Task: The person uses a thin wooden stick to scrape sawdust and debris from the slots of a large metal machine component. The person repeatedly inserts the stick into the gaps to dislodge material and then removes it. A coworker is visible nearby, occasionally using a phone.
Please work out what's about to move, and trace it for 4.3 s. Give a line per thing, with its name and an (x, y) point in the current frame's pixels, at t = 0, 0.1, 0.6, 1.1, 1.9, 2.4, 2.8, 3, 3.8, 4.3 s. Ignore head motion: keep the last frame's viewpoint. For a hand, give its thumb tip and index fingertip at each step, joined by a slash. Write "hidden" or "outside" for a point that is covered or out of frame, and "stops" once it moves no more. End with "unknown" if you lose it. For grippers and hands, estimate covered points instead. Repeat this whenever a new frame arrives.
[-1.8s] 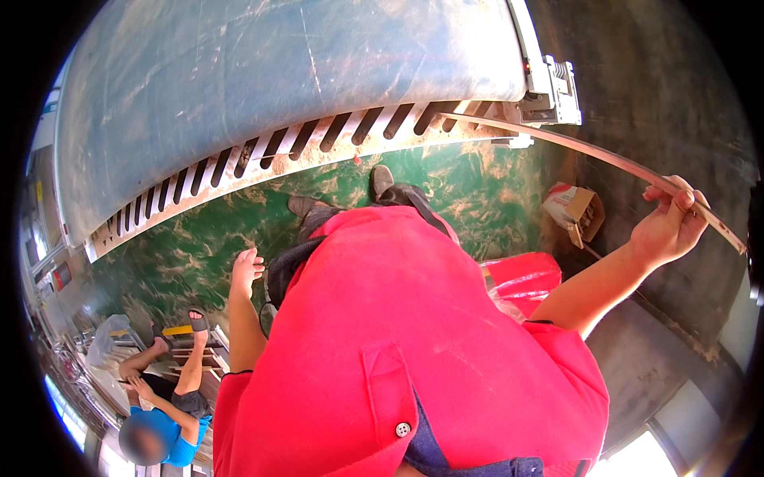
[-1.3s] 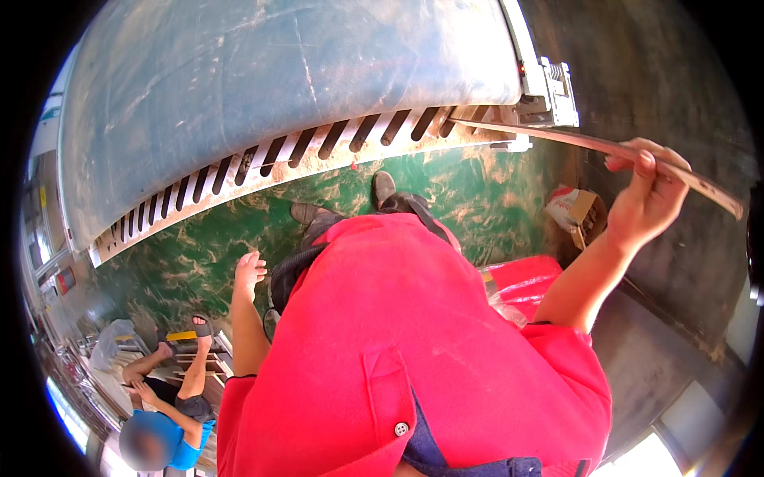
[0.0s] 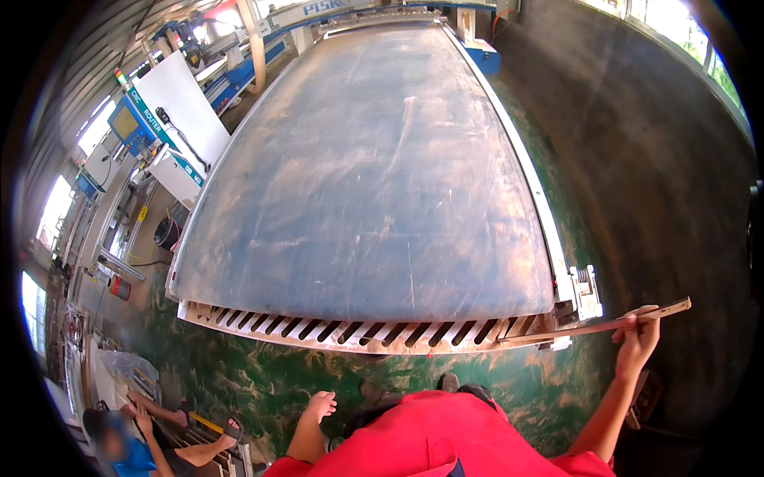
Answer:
thin wooden stick: (597, 327) (584, 332) (593, 330) (591, 346) (588, 371) (591, 361) (615, 340) (614, 345) (602, 334) (588, 324)
right hand: (631, 312)/(632, 314) (614, 320)/(616, 321) (605, 320)/(613, 315) (615, 341)/(622, 343) (635, 370)/(633, 375) (625, 356)/(631, 356) (662, 336)/(663, 334) (665, 335)/(665, 330) (644, 322)/(647, 319) (632, 309)/(632, 306)

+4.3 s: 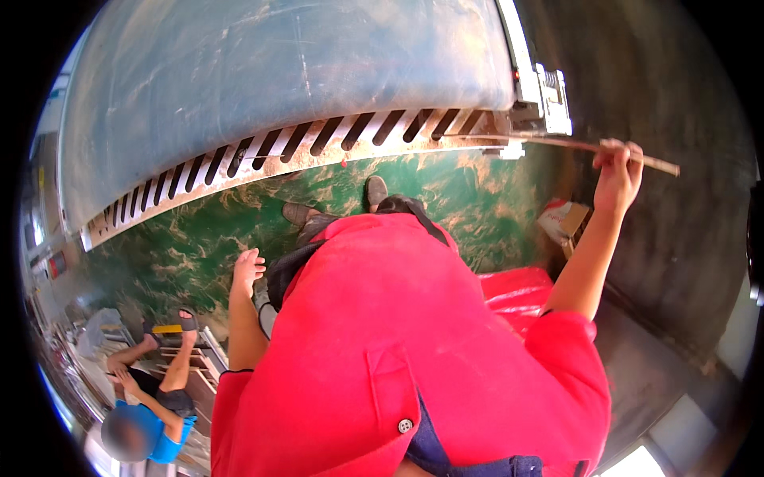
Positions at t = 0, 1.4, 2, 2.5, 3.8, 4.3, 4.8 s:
thin wooden stick: (563, 143) (561, 171) (516, 145) (568, 161) (568, 152) (534, 135) (495, 142)
left hand: (254, 249)/(257, 251) (253, 254)/(255, 255) (254, 254)/(258, 256) (255, 258)/(259, 259) (254, 251)/(258, 253) (256, 261)/(259, 263) (260, 269)/(263, 270)
right hand: (624, 150)/(623, 146) (611, 179)/(616, 180) (575, 149)/(573, 149) (674, 200)/(669, 190) (686, 182)/(675, 180) (619, 138)/(619, 138) (519, 138)/(519, 136)

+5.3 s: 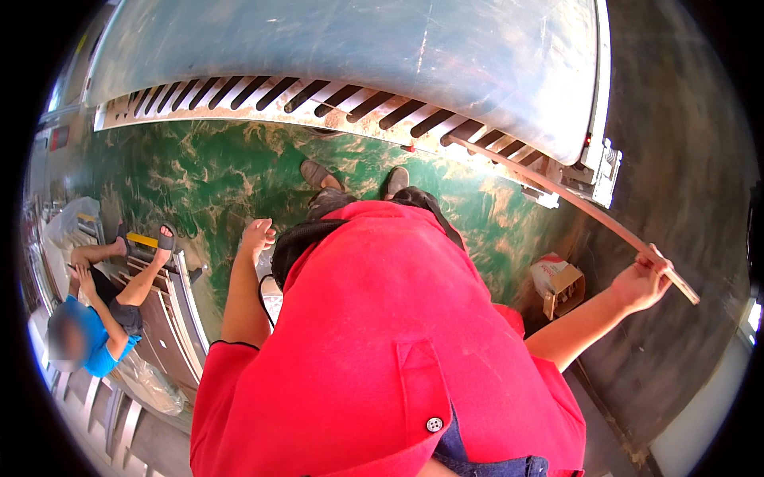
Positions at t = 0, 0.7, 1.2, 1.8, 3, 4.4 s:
thin wooden stick: (583, 204) (596, 199) (591, 195) (571, 161) (543, 173) (480, 162)
left hand: (270, 219)/(271, 223) (263, 217)/(265, 219) (263, 210)/(265, 213) (262, 204)/(264, 206) (257, 202)/(258, 205) (248, 213)/(250, 216)
right hand: (666, 263)/(661, 258) (696, 249)/(692, 237) (682, 261)/(685, 238) (625, 174)/(628, 174) (618, 203)/(615, 197) (496, 169)/(495, 162)

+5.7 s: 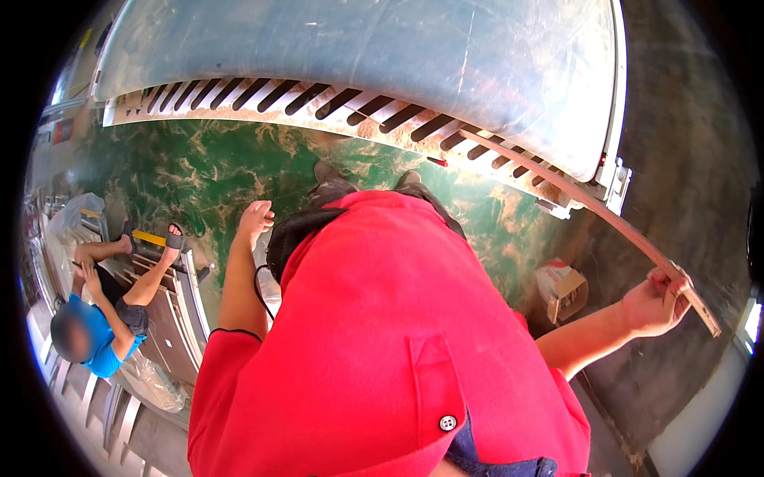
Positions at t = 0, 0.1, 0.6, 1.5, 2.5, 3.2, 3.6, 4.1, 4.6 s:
thin wooden stick: (600, 210) (597, 209) (545, 222) (509, 152) (547, 162) (481, 153) (522, 171) (499, 162) (499, 166)
left hand: (268, 201)/(270, 204) (263, 203)/(265, 205) (240, 206)/(243, 209) (236, 208)/(239, 211) (241, 193)/(244, 196) (240, 201)/(242, 204) (242, 194)/(245, 197) (241, 201)/(244, 204) (235, 203)/(239, 205)
right hand: (686, 284)/(680, 273) (684, 285)/(678, 271) (646, 324)/(647, 302) (528, 158)/(529, 151) (611, 180)/(608, 173) (493, 155)/(491, 152) (562, 192)/(564, 187) (528, 172)/(528, 167) (526, 177)/(526, 171)

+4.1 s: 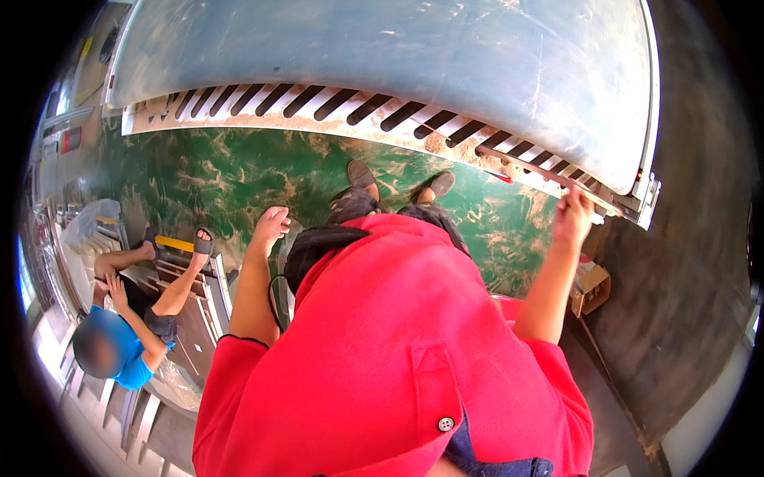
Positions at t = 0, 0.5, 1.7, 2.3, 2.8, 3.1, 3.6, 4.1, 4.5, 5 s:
thin wooden stick: (549, 175) (550, 180) (561, 172) (598, 200) (624, 245) (639, 258) (674, 272) (668, 260) (617, 236) (258, 115)
left hand: (286, 209)/(287, 211) (278, 210)/(281, 212) (273, 221)/(276, 223) (283, 224)/(284, 225) (294, 237)/(294, 236) (300, 241)/(299, 240) (302, 232)/(302, 233) (282, 236)/(283, 236) (261, 241)/(264, 241) (245, 252)/(250, 252)
right hand: (575, 187)/(575, 182) (575, 192)/(574, 186) (595, 188)/(591, 184) (641, 231)/(641, 228) (672, 284)/(669, 279) (706, 331)/(705, 319) (709, 295)/(709, 286) (714, 287)/(712, 273) (706, 282)/(704, 259) (298, 54)/(294, 45)

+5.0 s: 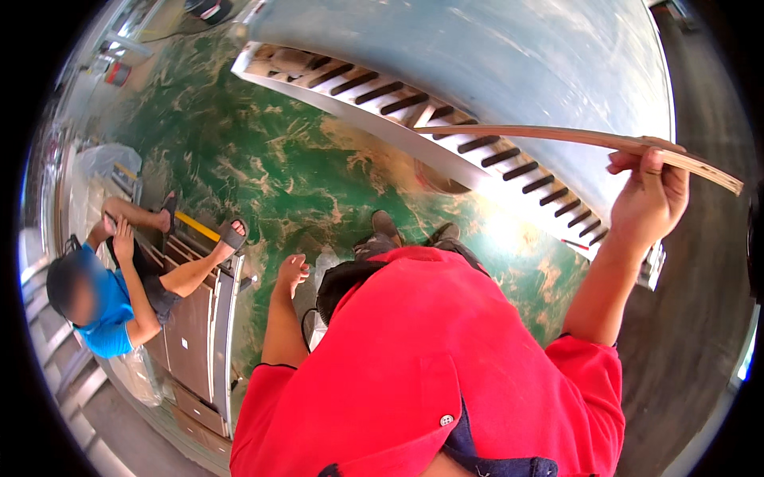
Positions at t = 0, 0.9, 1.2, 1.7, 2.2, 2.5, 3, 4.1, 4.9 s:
thin wooden stick: (585, 137) outside outside outside (263, 31) (241, 37) (260, 51) (248, 41) (251, 33)
left hand: (304, 256)/(304, 258) (277, 265)/(283, 268) (257, 252)/(261, 255) (217, 217)/(222, 220) (220, 208)/(224, 214) (223, 226)/(228, 230) (226, 224)/(232, 228) (229, 222)/(235, 226) (228, 218)/(233, 221)
right hand: (653, 146)/(647, 140) outside outside outside (244, 10)/(250, 12) outside (252, 48)/(256, 41) (231, 16)/(240, 12) (239, 27)/(252, 27)

